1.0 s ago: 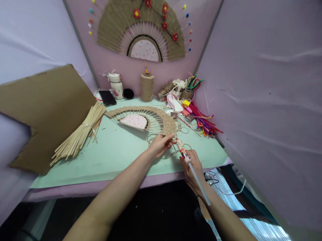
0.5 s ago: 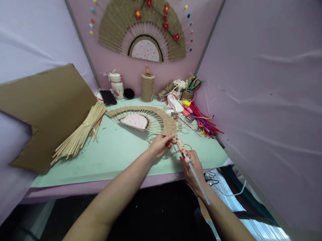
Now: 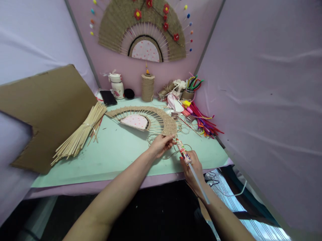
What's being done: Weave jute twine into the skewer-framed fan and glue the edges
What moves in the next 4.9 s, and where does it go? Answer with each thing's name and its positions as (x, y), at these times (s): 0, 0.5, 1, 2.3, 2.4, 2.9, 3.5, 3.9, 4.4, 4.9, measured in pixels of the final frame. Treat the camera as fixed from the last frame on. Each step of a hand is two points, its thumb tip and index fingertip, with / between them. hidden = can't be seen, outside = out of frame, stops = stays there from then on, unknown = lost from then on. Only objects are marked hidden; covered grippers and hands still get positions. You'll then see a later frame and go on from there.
colorful patterned glue gun: (184, 153) (183, 152) (184, 153) (206, 145) stops
loose jute twine strand: (174, 144) (174, 144) (174, 144) (175, 143) (175, 143) (176, 141) (176, 138) (176, 138) (177, 139) (175, 142)
left hand: (175, 135)/(174, 139) (176, 135)/(174, 138) (176, 134)/(174, 139) (177, 134)/(173, 139) (177, 135)/(172, 139) (177, 136)/(170, 139) (173, 139)/(174, 139) (173, 142)/(173, 141) (174, 144)/(170, 144) (170, 152)/(171, 156)
right hand: (182, 157)/(181, 155) (182, 157)/(181, 156) (182, 157)/(181, 156) (178, 146)/(175, 148) (177, 146)/(174, 148) (177, 142)/(176, 147) (178, 137)/(180, 141) (176, 137)/(179, 141) (175, 137)/(178, 144) (174, 141)/(174, 147)

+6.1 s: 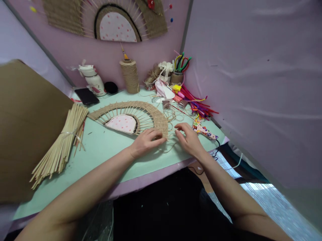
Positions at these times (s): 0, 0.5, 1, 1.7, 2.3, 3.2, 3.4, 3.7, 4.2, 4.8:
loose jute twine strand: (171, 132) (170, 137) (169, 137) (169, 137) (169, 136) (169, 138) (169, 139) (170, 139) (169, 139) (176, 137)
left hand: (160, 142)/(166, 140) (161, 141)/(167, 139) (161, 141)/(166, 139) (160, 140)/(167, 138) (161, 141)/(167, 139) (161, 142)/(165, 141) (161, 144)/(165, 144) (162, 145)/(166, 144) (167, 139)/(164, 141) (164, 136)/(166, 136)
right hand: (177, 130)/(175, 130) (170, 140)/(170, 140) (170, 139)/(169, 139) (169, 138)/(168, 137) (168, 137)/(168, 137) (168, 139)/(171, 136) (169, 140)/(171, 136) (172, 139)/(171, 140) (168, 134)/(170, 138) (206, 134)/(205, 125)

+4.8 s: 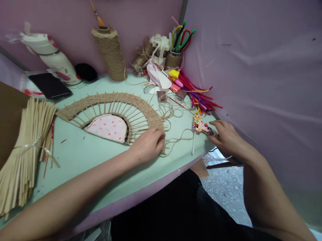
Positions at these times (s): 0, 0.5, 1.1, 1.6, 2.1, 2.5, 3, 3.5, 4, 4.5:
colorful patterned glue gun: (202, 127) (204, 126) (192, 154) (183, 151) (181, 150) (181, 151) (181, 150) (208, 137) (207, 125) (210, 128)
left hand: (162, 140)/(164, 140) (164, 141)/(165, 144) (163, 140)/(164, 143) (163, 141)/(163, 143) (163, 141)/(163, 143) (162, 141)/(163, 143) (163, 141)/(163, 144) (164, 140)/(164, 142) (166, 140)/(165, 142) (153, 143)/(161, 140)
right hand: (208, 133)/(207, 123) (206, 131)/(206, 122) (192, 162)/(198, 172) (182, 157)/(196, 171) (181, 156)/(194, 171) (180, 156)/(195, 171) (180, 156)/(195, 172) (202, 145)/(200, 145) (212, 132)/(214, 119) (175, 148)/(166, 142)

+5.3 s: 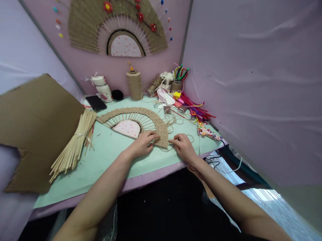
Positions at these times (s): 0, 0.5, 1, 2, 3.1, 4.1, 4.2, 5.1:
left hand: (151, 144)/(160, 138) (151, 144)/(161, 140) (155, 146)/(165, 141) (158, 146)/(166, 141) (160, 145)/(167, 140) (159, 146)/(166, 144) stops
right hand: (174, 142)/(168, 142) (174, 142)/(167, 142) (178, 142)/(171, 141) (181, 142)/(176, 140) (174, 144)/(169, 142) (169, 141)/(168, 143) stops

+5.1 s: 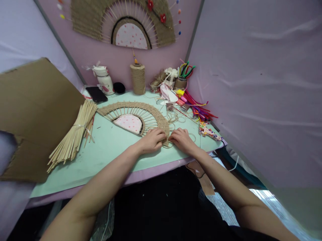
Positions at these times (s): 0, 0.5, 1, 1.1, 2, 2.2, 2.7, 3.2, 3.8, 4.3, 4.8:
loose jute twine strand: (170, 135) (172, 135) (176, 134) (176, 135) (176, 135) (176, 135) (173, 136) (175, 134) (177, 126) stops
left hand: (161, 142)/(167, 141) (161, 144)/(170, 143) (161, 144)/(169, 143) (161, 143)/(169, 141) (161, 143)/(169, 141) (161, 143)/(169, 132) (161, 143)/(169, 131) (160, 142)/(168, 131) (154, 136)/(157, 130) (135, 124)/(133, 117) (124, 116)/(120, 112)
right hand: (169, 139)/(169, 141) (170, 137)/(172, 138) (176, 135)/(173, 135) (177, 137)/(173, 137) (178, 139)/(173, 136) (178, 140)/(173, 137) (176, 140)/(170, 139) (179, 135)/(174, 134) (178, 140)/(174, 137) (178, 138)/(176, 138) (172, 138)/(168, 131)

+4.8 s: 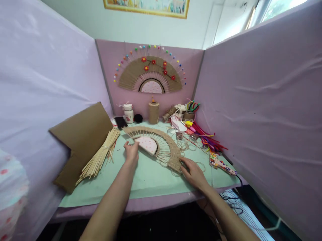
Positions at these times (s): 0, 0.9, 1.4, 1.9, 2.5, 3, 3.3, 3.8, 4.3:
jute and skewer fan: (156, 144) (157, 136) (154, 133) (154, 133) (156, 140) (154, 148) stops
loose jute twine strand: (187, 149) (187, 152) (185, 147) (178, 154) (190, 148) (188, 157) (187, 156) (188, 147) (188, 147)
left hand: (142, 141)/(139, 137) (143, 138)/(144, 135) (140, 136)/(142, 132) (140, 136)/(141, 132) (142, 142)/(145, 139) (144, 147)/(145, 145) (142, 148)/(140, 144) (163, 163)/(165, 161) (158, 147)/(160, 150)
right hand: (182, 166)/(178, 158) (178, 168)/(178, 154) (194, 137)/(192, 132) (177, 148)/(179, 145) (183, 163)/(176, 159) (177, 178)/(176, 179) (177, 179)/(175, 180) (184, 165)/(180, 163) (181, 133)/(180, 134)

